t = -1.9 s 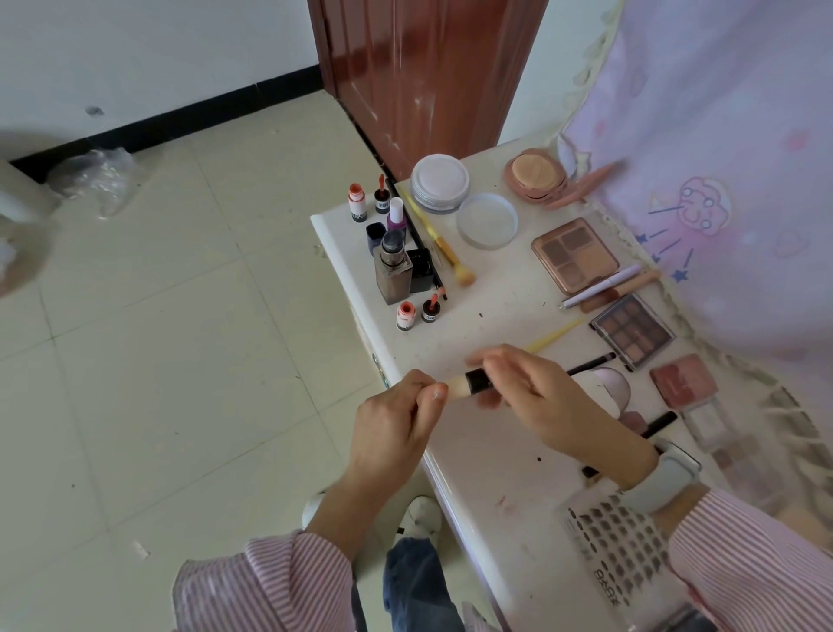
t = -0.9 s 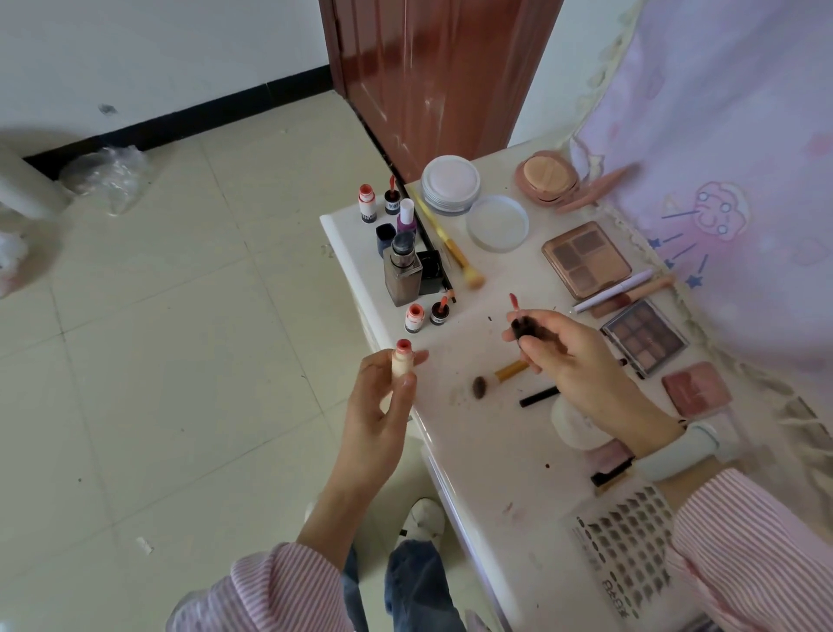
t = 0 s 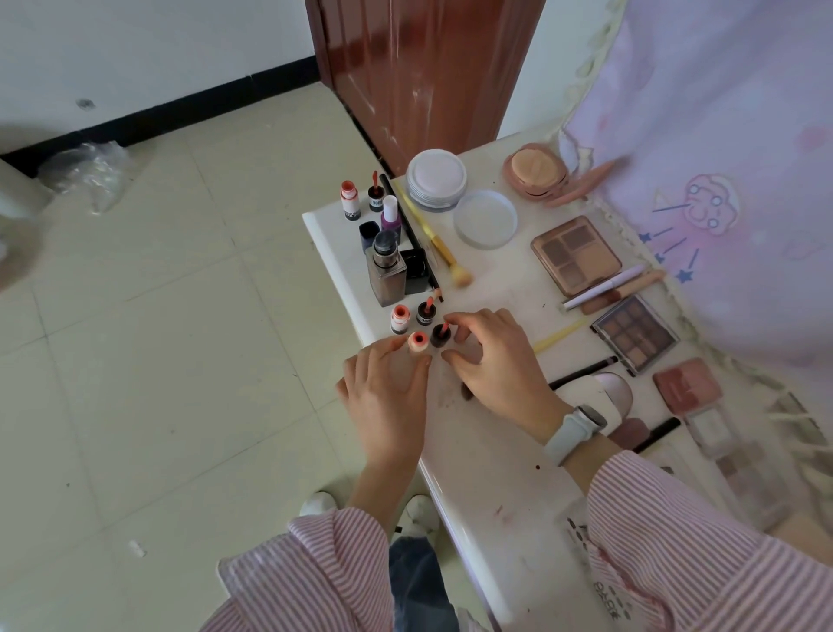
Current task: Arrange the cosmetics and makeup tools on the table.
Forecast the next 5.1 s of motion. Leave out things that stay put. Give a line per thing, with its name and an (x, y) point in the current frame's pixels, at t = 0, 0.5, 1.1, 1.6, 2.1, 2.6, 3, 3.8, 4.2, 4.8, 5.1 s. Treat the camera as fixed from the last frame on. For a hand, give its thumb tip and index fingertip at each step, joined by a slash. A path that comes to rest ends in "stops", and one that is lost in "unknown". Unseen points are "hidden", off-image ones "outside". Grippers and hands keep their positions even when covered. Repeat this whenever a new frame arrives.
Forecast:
tan contour palette with pink lid: (575, 255) (570, 251) (551, 313) (515, 402) (522, 370) (566, 394) (548, 352) (580, 400) (571, 379) (592, 241) (596, 241)
left hand: (427, 356)/(403, 340) (439, 378)/(369, 341) (444, 382)/(440, 375) (494, 347)/(521, 348) (495, 332)/(524, 326) (570, 378)/(554, 324) (592, 394)/(518, 294) (563, 368)/(572, 347) (536, 330)/(561, 321) (572, 254)/(569, 243) (586, 256)/(577, 245)
right hand: (445, 349)/(444, 319) (542, 273)/(591, 223) (526, 354)/(572, 254) (506, 448)/(502, 345) (555, 402)/(539, 361) (567, 388)/(538, 368) (561, 395)/(529, 352) (562, 382)/(542, 369) (610, 331)/(585, 349) (679, 205)/(659, 196) (679, 198)/(660, 189)

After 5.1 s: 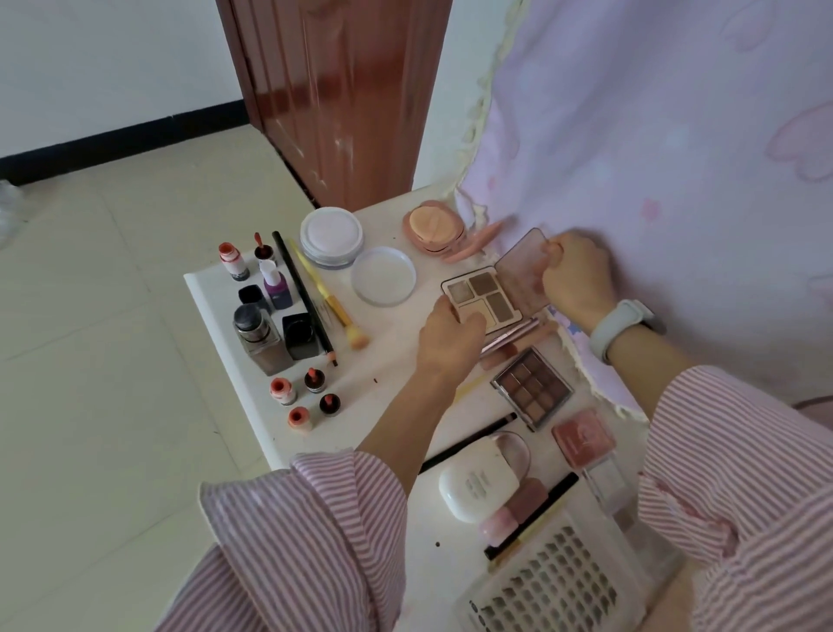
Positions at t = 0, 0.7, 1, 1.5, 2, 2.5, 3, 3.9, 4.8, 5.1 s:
clear silver mascara tube: (498, 343) (498, 343) (472, 349) (461, 443) (437, 429) (434, 423) (449, 422) (429, 397) (423, 295) (428, 300)
mascara wand with lilac handle: (526, 328) (531, 387) (534, 417) (539, 477) (487, 402) (484, 398) (490, 402) (523, 340) (447, 287) (444, 288)
left hand: (476, 315)/(471, 302) (442, 395)/(428, 354) (430, 385)/(427, 352) (449, 438)/(458, 404) (391, 415)/(394, 464) (387, 408)/(381, 461) (408, 417)/(426, 462) (431, 396)/(439, 391) (423, 293)/(409, 282) (423, 305)/(416, 294)
right hand: (560, 257)/(546, 246) (483, 368)/(473, 362) (481, 342)/(479, 345) (467, 449)/(440, 380) (495, 364)/(469, 362) (493, 374)/(468, 381) (494, 375)/(473, 388) (540, 353)/(529, 346) (441, 299)/(443, 297) (436, 302)/(440, 294)

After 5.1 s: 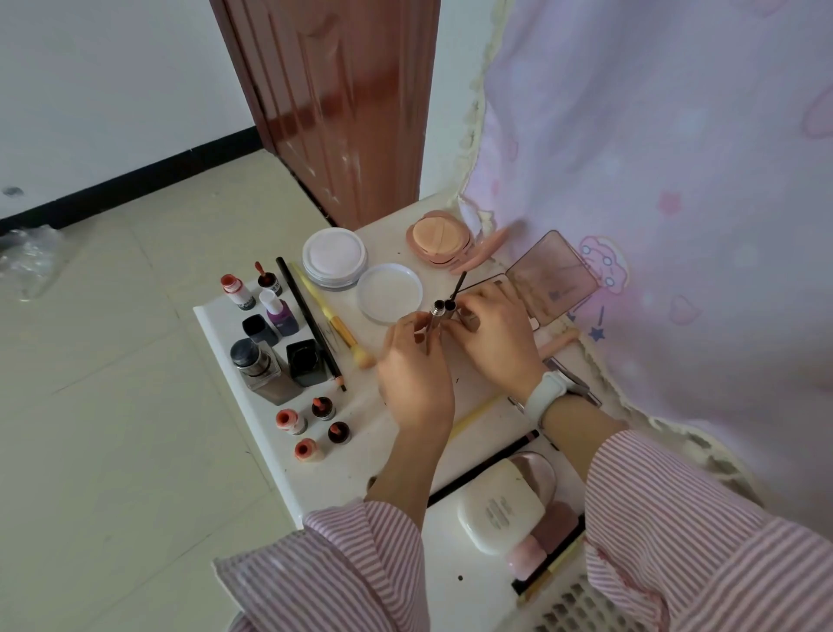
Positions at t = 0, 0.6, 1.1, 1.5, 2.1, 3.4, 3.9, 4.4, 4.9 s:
yellow makeup brush with dark tip: (462, 422) (462, 422) (446, 434) (443, 362) (382, 365) stops
peach lip gloss tube: (560, 343) (560, 343) (560, 343) (560, 343) (560, 343) (450, 465) (439, 491) (428, 496) (410, 491)
lip gloss wand with pink handle: (513, 380) (513, 380) (513, 380) (513, 380) (513, 380) (464, 483) (454, 512) (456, 507) (523, 459)
left hand: (430, 322)/(423, 310) (422, 341)/(412, 318) (426, 439)/(430, 414) (382, 489)/(390, 461) (395, 495)/(400, 463) (435, 490)/(437, 476) (435, 501)/(443, 496) (421, 510)/(425, 501) (403, 504)/(409, 490)
right hand: (445, 316)/(449, 307) (474, 329)/(469, 316) (474, 420)/(471, 414) (490, 384)/(493, 380) (427, 376)/(433, 372) (468, 429)/(471, 461) (460, 471)/(440, 480) (466, 483)/(438, 461) (539, 447)/(520, 452)

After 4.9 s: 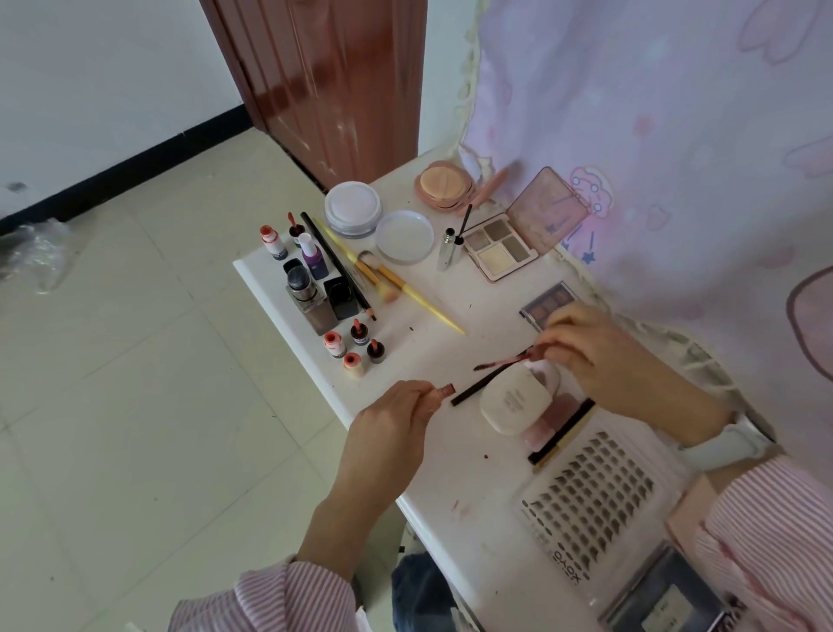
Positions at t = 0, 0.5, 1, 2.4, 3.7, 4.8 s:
peach lip gloss tube: (439, 395) (444, 340) (447, 300) (462, 277) stops
lip gloss wand with pink handle: (531, 353) (511, 295) (485, 281) stops
nine-pan eyeshadow palette: (551, 309) (551, 309) (551, 309) (550, 309) (472, 394) (532, 316)
left hand: (437, 391)/(439, 388) (449, 336)/(447, 324) (450, 296)/(444, 284) (445, 378)/(441, 356) (501, 435)/(471, 339) (543, 344)/(494, 282)
right hand: (544, 344)/(529, 351) (501, 310)/(495, 307) (480, 286)/(477, 278) (534, 327)/(549, 285) (478, 388)/(451, 359) (607, 259)/(591, 246)

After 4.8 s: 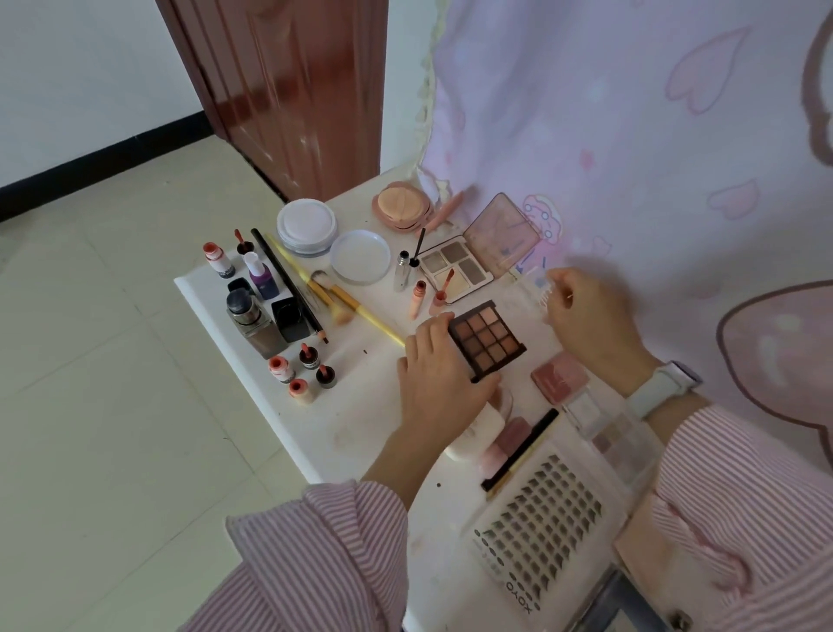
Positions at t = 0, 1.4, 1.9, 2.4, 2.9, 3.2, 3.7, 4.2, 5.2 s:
nine-pan eyeshadow palette: (485, 340) (511, 315) stops
black eyeliner pencil: (496, 378) (496, 378) (449, 394) (424, 391) (439, 401) (435, 378) (388, 351) stops
black pencil cap: hidden hidden hidden hidden hidden hidden (363, 461) (366, 414) (374, 367)
left hand: (496, 368)/(448, 305) (446, 383)/(445, 353) (412, 405)/(409, 399) (376, 404)/(380, 397) (424, 403)/(428, 395) (400, 433)/(388, 396) (370, 450)/(375, 410) (368, 400)/(370, 402) (340, 454)/(325, 426)
right hand: (556, 285)/(542, 271) (527, 375)/(508, 356) (482, 362)/(478, 359) (477, 355)/(468, 361) (453, 372)/(444, 382) (484, 347)/(474, 349) (426, 363)/(432, 364) (383, 429)/(387, 423) (393, 377)/(402, 374)

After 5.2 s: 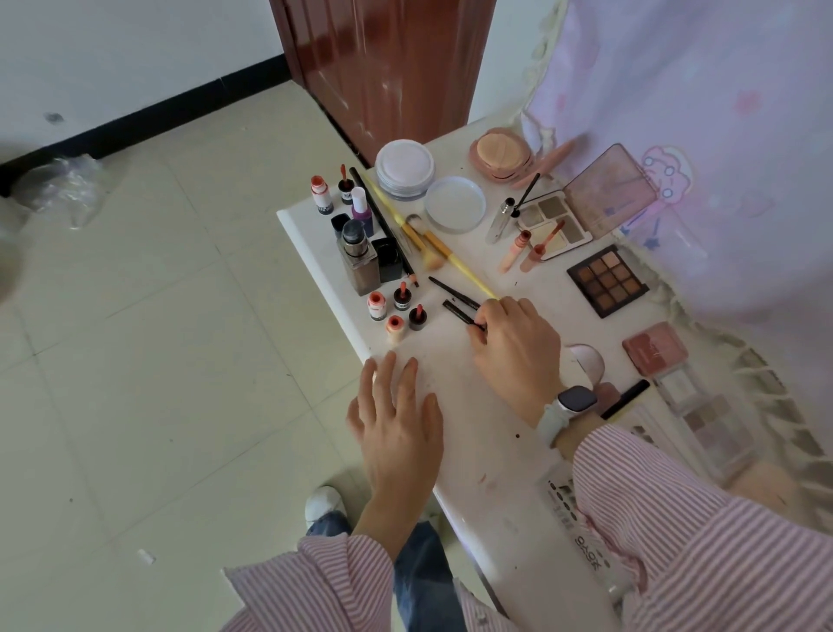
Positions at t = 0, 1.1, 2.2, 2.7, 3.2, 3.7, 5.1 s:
white rounded cream bottle: (568, 369) (549, 407) outside outside (473, 618) (426, 385) (428, 354)
pink and silver bottle cap: (587, 364) (571, 378) outside outside (686, 585) (504, 396) (448, 382)
left hand: (426, 393)/(410, 366) (452, 407)/(441, 365) (354, 522)/(415, 575) outside (467, 605)/(480, 563) (446, 396)/(421, 371) (512, 512)/(501, 457)
right hand: (480, 328)/(489, 325) (546, 390)/(543, 358) outside outside (656, 602)/(641, 539) (483, 406)/(500, 389) (605, 402)/(570, 387)

